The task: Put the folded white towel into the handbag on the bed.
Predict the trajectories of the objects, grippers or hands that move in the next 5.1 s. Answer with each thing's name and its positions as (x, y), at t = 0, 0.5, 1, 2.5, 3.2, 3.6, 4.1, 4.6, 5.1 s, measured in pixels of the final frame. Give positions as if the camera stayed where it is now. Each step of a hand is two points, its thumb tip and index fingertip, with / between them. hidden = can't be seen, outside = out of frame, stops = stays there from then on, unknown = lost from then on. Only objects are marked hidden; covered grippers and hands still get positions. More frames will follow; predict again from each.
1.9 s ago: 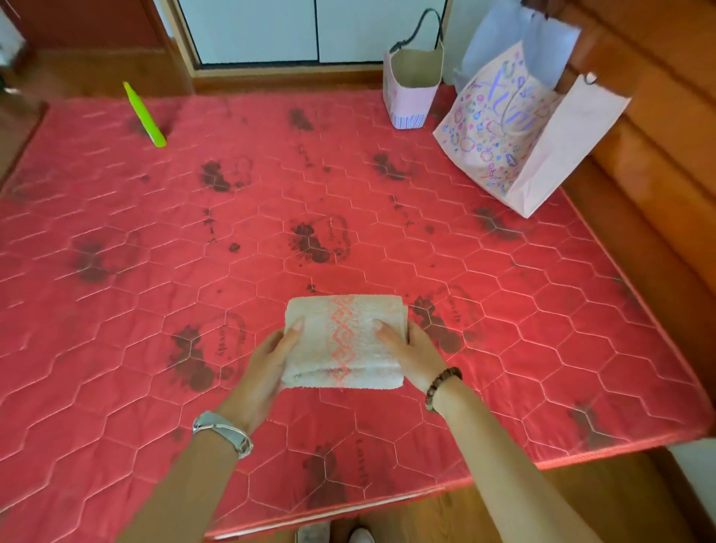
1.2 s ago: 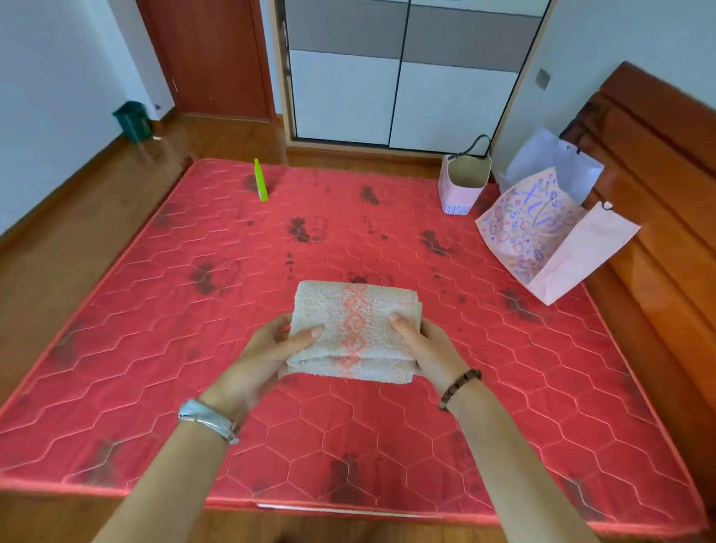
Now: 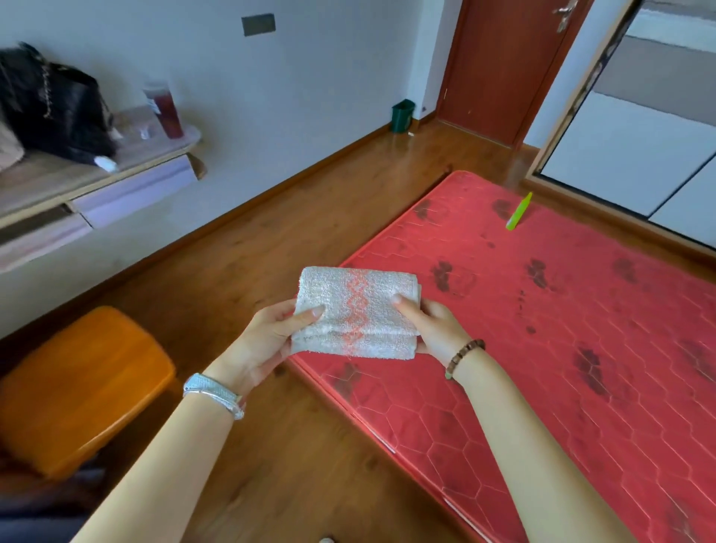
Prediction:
folded white towel with orange pattern: (357, 312) (261, 284) (224, 226) (165, 146) (226, 102) (263, 91) (290, 73) (324, 65) (367, 58)
left hand: (323, 311)/(328, 311) (221, 288)/(236, 295) (192, 227)/(202, 238) (135, 139)/(148, 146) (202, 83)/(216, 104) (247, 78)/(256, 95) (275, 58)/(283, 71) (310, 51)/(318, 66) (354, 47)/(360, 58)
right hand: (391, 294)/(392, 313) (286, 260)/(295, 280) (242, 200)/(253, 225) (185, 137)/(192, 148) (241, 94)/(250, 111) (270, 74)/(285, 101) (302, 70)/(307, 84) (337, 63)/(337, 73) (382, 54)/(380, 65)

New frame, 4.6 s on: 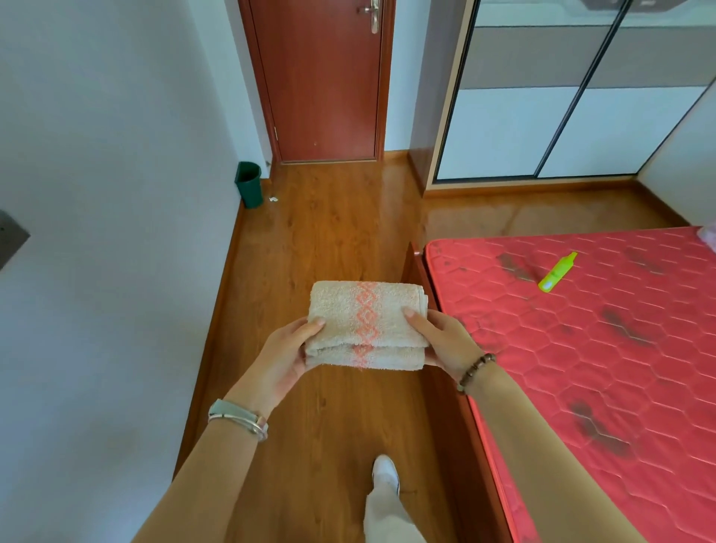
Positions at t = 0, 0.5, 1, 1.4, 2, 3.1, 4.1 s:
folded white towel with orange pattern: (367, 325) (383, 230) (371, 184) (350, 143) (376, 115) (411, 85) (423, 63)
left hand: (324, 322)/(335, 322) (352, 226)/(358, 231) (343, 179)/(351, 187) (325, 134)/(332, 142) (356, 107)/(361, 115) (396, 75)/(400, 81) (411, 54)/(414, 56)
right hand: (405, 311)/(399, 319) (415, 216)/(408, 230) (396, 170)/(392, 183) (373, 134)/(371, 147) (397, 109)/(395, 116) (428, 83)/(426, 91) (438, 64)/(436, 72)

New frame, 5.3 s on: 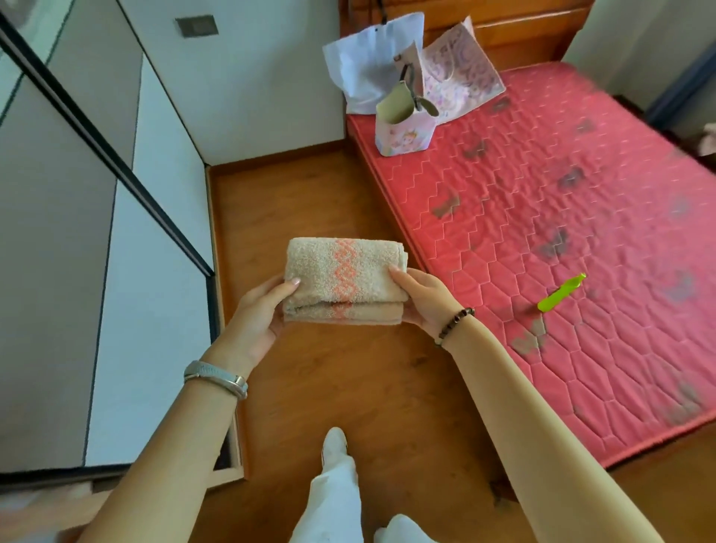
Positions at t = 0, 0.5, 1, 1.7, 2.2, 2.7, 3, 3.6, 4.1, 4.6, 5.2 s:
folded white towel with orange pattern: (346, 280) (337, 204) (338, 136) (325, 72) (301, 37) (305, 25) (323, 32) (363, 43) (376, 62) (387, 87) (394, 99)
left hand: (298, 281)/(306, 273) (294, 198)/(305, 196) (301, 130)/(311, 130) (294, 65)/(300, 68) (274, 23)/(282, 32) (282, 16)/(289, 22) (304, 23)/(311, 31) (349, 34)/(354, 40) (366, 53)/(370, 60) (378, 77)/(383, 81) (388, 89)/(398, 87)
right hand: (388, 267)/(378, 277) (375, 194)/(368, 202) (371, 127)/(366, 136) (352, 63)/(349, 73) (325, 31)/(324, 41) (326, 24)/(322, 27) (343, 29)/(339, 34) (379, 43)/(376, 47) (386, 64)/(385, 66) (391, 93)/(393, 95) (395, 110)/(409, 113)

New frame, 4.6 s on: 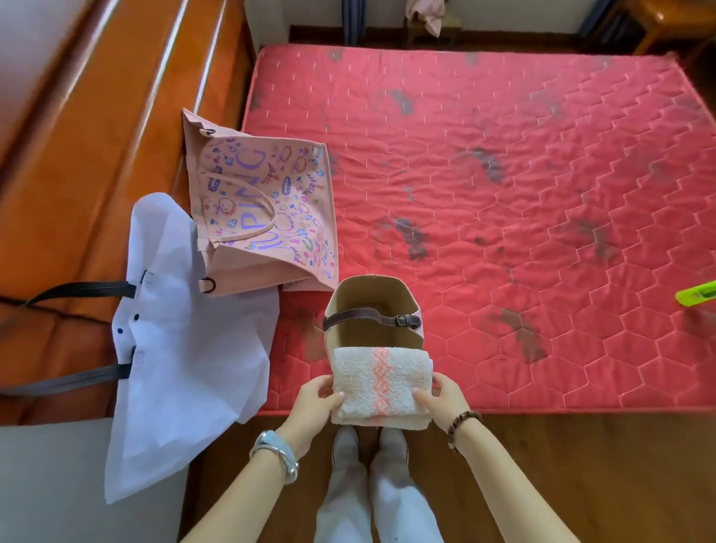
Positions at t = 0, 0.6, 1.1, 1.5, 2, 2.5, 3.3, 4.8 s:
folded white towel with orange pattern: (381, 386) (378, 365) (373, 345) (373, 358) (373, 368) (369, 363) (367, 353) (407, 396)
left hand: (339, 395)/(343, 381) (358, 374)/(348, 345) (351, 358)/(354, 337) (354, 377)/(365, 353) (349, 355)/(355, 347) (357, 361)/(359, 359) (363, 378)/(360, 356) (369, 313)/(372, 273)
right hand: (414, 390)/(414, 383) (405, 375)/(414, 348) (400, 355)/(394, 339) (392, 357)/(383, 340) (389, 356)/(384, 347) (376, 387)/(373, 365) (373, 370)/(379, 355) (677, 376)/(601, 301)

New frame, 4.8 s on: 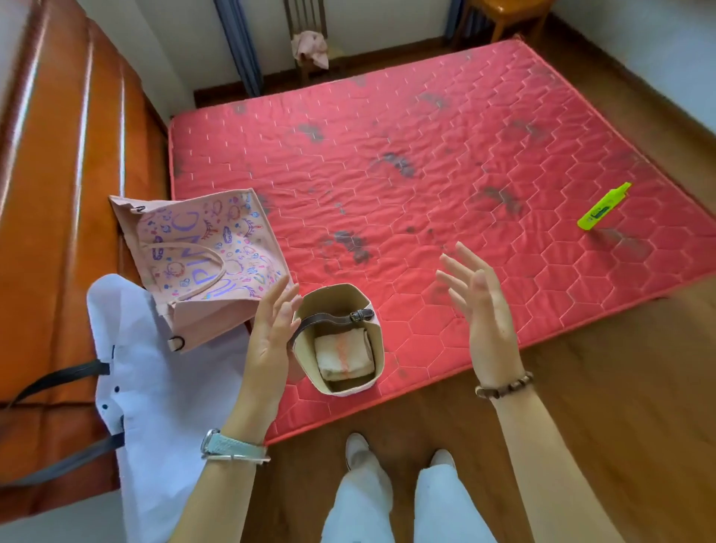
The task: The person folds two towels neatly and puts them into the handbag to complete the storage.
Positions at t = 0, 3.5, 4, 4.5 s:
right hand: (481, 271)/(452, 241) outside outside outside

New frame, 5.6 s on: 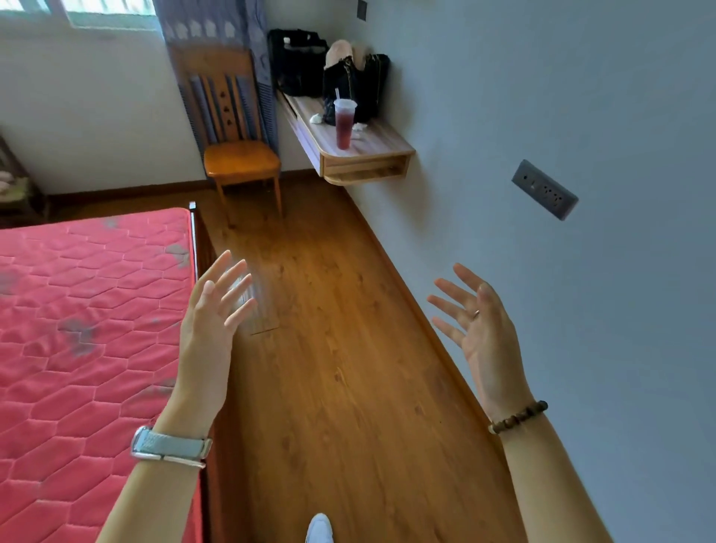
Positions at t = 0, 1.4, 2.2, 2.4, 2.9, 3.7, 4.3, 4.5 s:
left hand: (216, 277)/(229, 252) (149, 111)/(147, 113) (95, 49)/(98, 49) (90, 47)/(95, 46) (100, 32)/(101, 31) (51, 13)/(46, 14) (26, 13)/(20, 15) (19, 21)/(14, 19)
right hand: (477, 286)/(449, 265) (311, 58)/(298, 71) (237, 21)/(238, 36) (221, 18)/(222, 33) outside/(198, 12) outside outside outside

